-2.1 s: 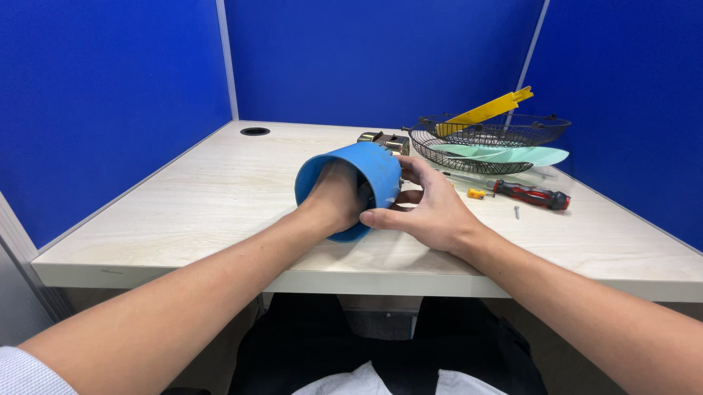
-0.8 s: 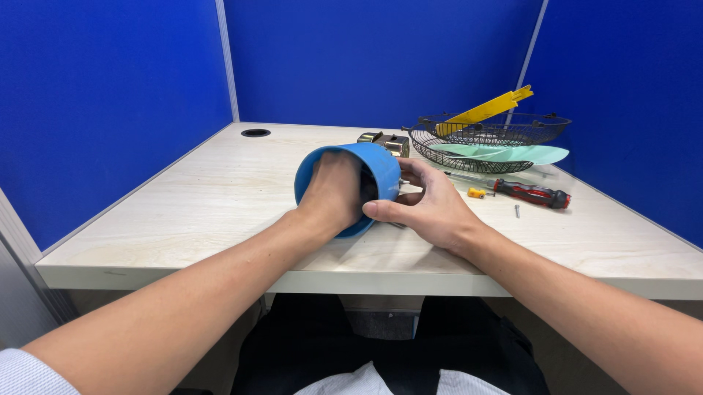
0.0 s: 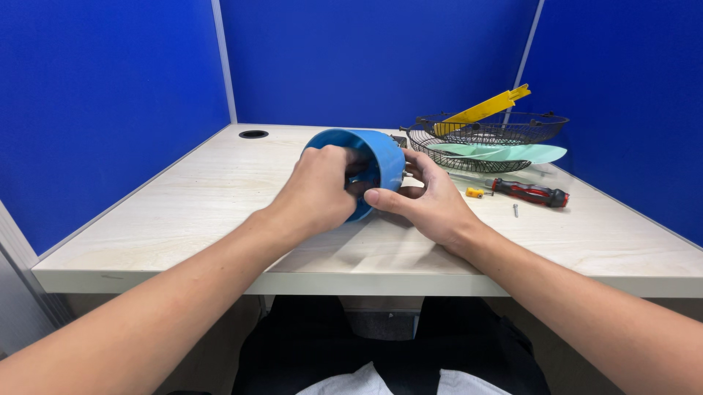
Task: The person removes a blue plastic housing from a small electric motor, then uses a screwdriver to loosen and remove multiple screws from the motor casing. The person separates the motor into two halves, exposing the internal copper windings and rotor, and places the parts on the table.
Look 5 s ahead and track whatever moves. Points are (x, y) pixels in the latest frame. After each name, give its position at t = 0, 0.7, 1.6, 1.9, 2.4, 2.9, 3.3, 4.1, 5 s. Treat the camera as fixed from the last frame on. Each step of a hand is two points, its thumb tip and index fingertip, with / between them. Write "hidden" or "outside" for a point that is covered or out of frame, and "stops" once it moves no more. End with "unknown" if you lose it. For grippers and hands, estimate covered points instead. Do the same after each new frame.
blue plastic housing: (358, 170) (311, 179) (223, 153) (244, 151) stops
metal electric motor: (399, 143) (399, 143) (399, 143) (399, 143) (384, 158) (384, 155) (385, 158) (384, 161) (360, 161)
red and black screwdriver: (514, 189) (514, 189) (514, 189) (514, 189) (514, 189) (514, 189) (514, 189) (510, 186) (444, 180)
left hand: (361, 188)/(363, 172) (279, 164)/(274, 159) (187, 159)/(163, 128) (202, 155)/(188, 123) (400, 181)/(357, 118) (398, 175)/(356, 134) (394, 176)/(356, 138) (392, 178)/(352, 140) (362, 178)/(339, 134)
right hand: (371, 195)/(391, 152) (367, 198)/(389, 150) (381, 194)/(383, 190) (387, 192)/(387, 191) (426, 178)/(430, 162) (466, 160)/(467, 146) (531, 177)/(546, 165) (515, 192)/(519, 180) (450, 179)/(442, 191)

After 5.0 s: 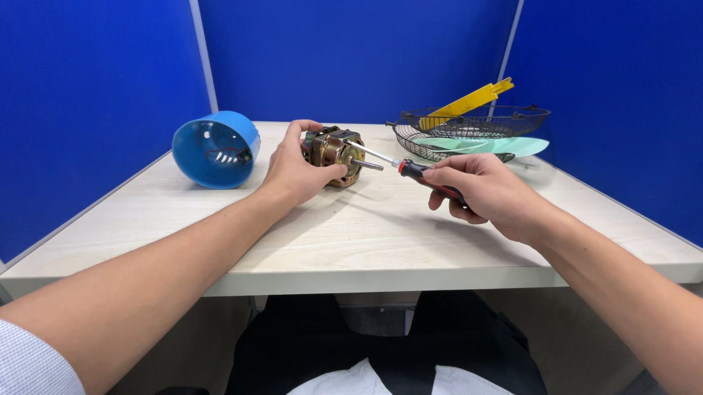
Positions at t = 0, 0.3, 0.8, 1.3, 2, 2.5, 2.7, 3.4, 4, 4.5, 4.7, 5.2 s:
red and black screwdriver: (415, 171) (392, 166) (392, 160) (392, 160) (391, 158) (390, 148) (390, 154) stops
left hand: (343, 174)/(319, 131) (341, 173)/(306, 135) (344, 170)/(304, 139) (320, 144)/(306, 138) (320, 143)/(306, 142) (318, 143)/(306, 143) stops
right hand: (428, 174)/(422, 186) (406, 166)/(398, 179) (407, 161)/(401, 177) (406, 160)/(409, 181) (406, 153)/(405, 176) (391, 162)/(394, 142) (405, 143)/(405, 169) (397, 155)/(400, 162) (396, 154)/(402, 176) (389, 159)/(396, 167) (390, 150)/(398, 168) (394, 150)/(400, 175)

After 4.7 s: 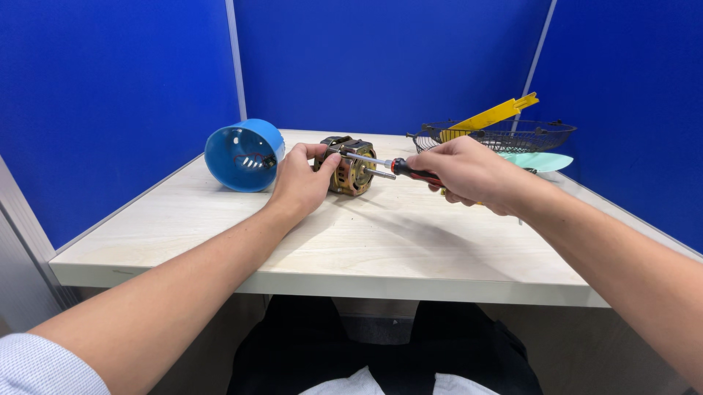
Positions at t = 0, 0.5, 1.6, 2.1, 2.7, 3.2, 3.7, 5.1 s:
right hand: (410, 162)/(417, 179) (414, 162)/(419, 186) (414, 168)/(419, 174) (411, 170)/(419, 173) (412, 183)/(417, 163) (409, 180)/(418, 164) (410, 182)/(415, 169) (408, 175)/(415, 169)

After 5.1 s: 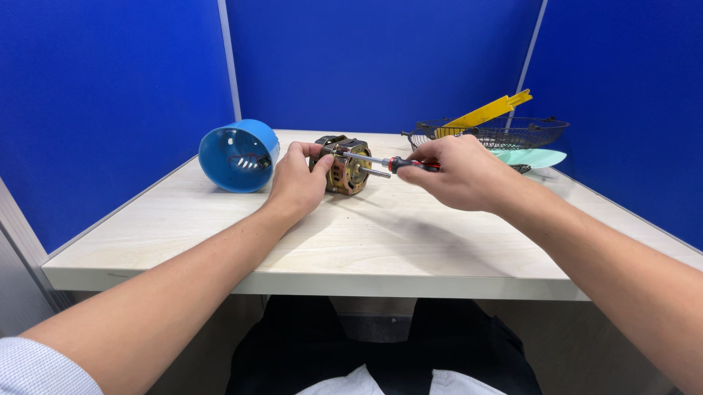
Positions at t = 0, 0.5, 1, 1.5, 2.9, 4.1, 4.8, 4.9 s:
red and black screwdriver: (402, 166) (406, 167) (406, 172) (407, 172) (374, 141) (347, 137) (434, 130) (451, 141)
left hand: (328, 157)/(315, 153) (332, 156)/(318, 154) (334, 154)/(318, 152) (334, 153)/(319, 153) (338, 155)/(324, 148) stops
right hand: (404, 174)/(411, 169) (405, 183)/(407, 161) (408, 189)/(413, 176) (411, 190)/(415, 174) (369, 164)/(373, 163) (355, 159)/(364, 150) (428, 153)/(436, 158) (444, 163)/(454, 166)

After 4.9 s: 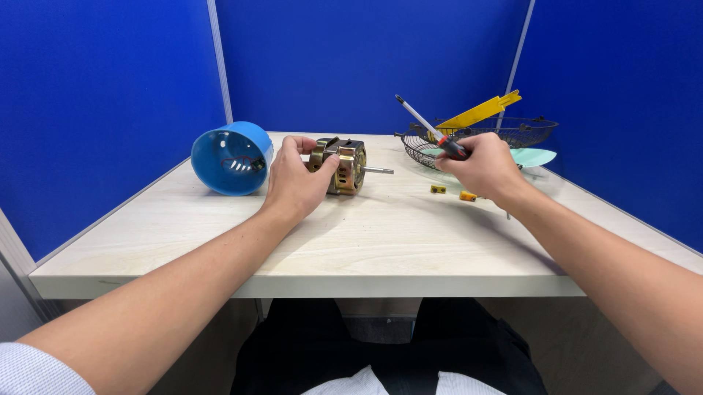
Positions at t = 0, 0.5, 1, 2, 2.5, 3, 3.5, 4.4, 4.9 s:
red and black screwdriver: (443, 140) (522, 169) (530, 178) (450, 134) (400, 141) (405, 141) (407, 142) (401, 147) (395, 150)
silver motor casing screw: hidden (508, 189) (515, 200) stops
left hand: (335, 157)/(310, 146) (346, 164)/(310, 145) (344, 163)/(309, 145) (349, 196)/(307, 148) (347, 200)/(305, 157) (344, 193)/(310, 152) (343, 169)/(318, 147) (339, 157)/(317, 151) (334, 155)/(316, 148)
right hand: (436, 162)/(445, 165) (516, 193)/(524, 192) (523, 203)/(535, 203) (415, 170)/(442, 181) (377, 171)/(395, 176) (383, 171)/(398, 175) (386, 169)/(404, 175) (379, 173)/(397, 179) (373, 176)/(393, 182)

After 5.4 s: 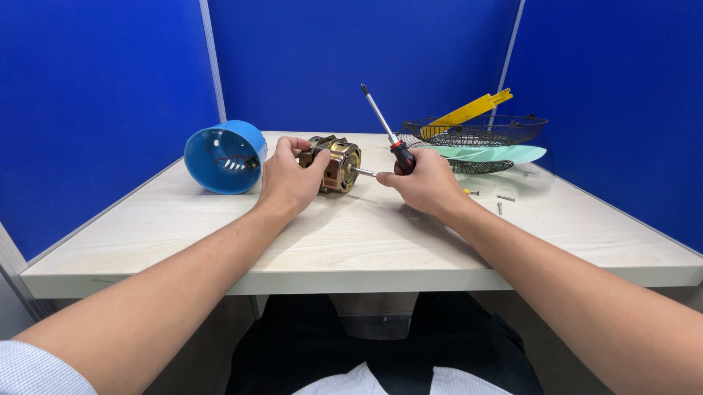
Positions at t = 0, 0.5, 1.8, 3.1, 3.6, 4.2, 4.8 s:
red and black screwdriver: (397, 145) (377, 164) (382, 176) (374, 171) (381, 166) stops
right hand: (377, 178)/(403, 183) (381, 180)/(380, 186) (392, 174)/(388, 189) (383, 167)/(393, 188) (389, 165)/(387, 172) (391, 156)/(390, 177) (399, 156)/(390, 179)

